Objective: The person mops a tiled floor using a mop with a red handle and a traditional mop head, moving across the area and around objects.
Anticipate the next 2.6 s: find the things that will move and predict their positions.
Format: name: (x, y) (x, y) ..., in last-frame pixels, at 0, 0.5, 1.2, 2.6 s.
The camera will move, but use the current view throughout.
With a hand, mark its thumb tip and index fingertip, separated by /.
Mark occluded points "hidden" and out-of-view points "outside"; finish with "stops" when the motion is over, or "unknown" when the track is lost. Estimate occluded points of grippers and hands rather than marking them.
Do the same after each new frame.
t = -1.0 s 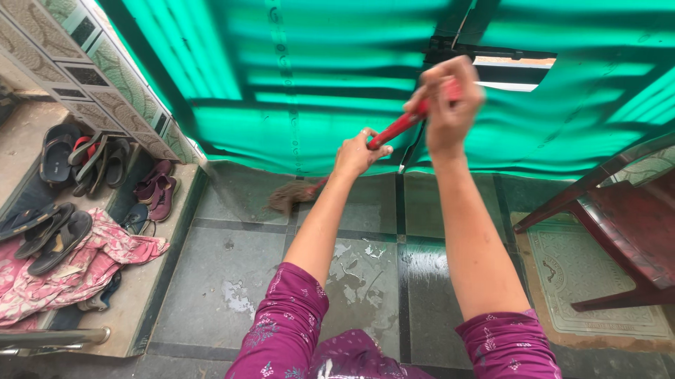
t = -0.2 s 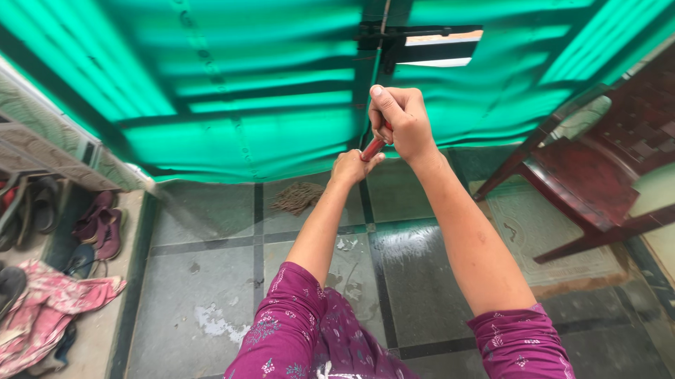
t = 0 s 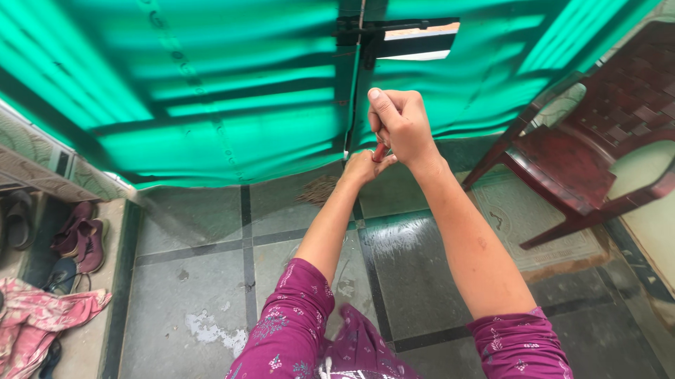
red-handled string mop: (378, 156) (373, 170) (229, 189) (391, 231)
left hand: (396, 160)/(378, 166) (383, 173)/(376, 174) (254, 187)/(246, 190) (393, 224)/(387, 221)
right hand: (374, 91)/(378, 127) (354, 91)/(364, 128) (182, 109)/(210, 143) (397, 200)/(408, 230)

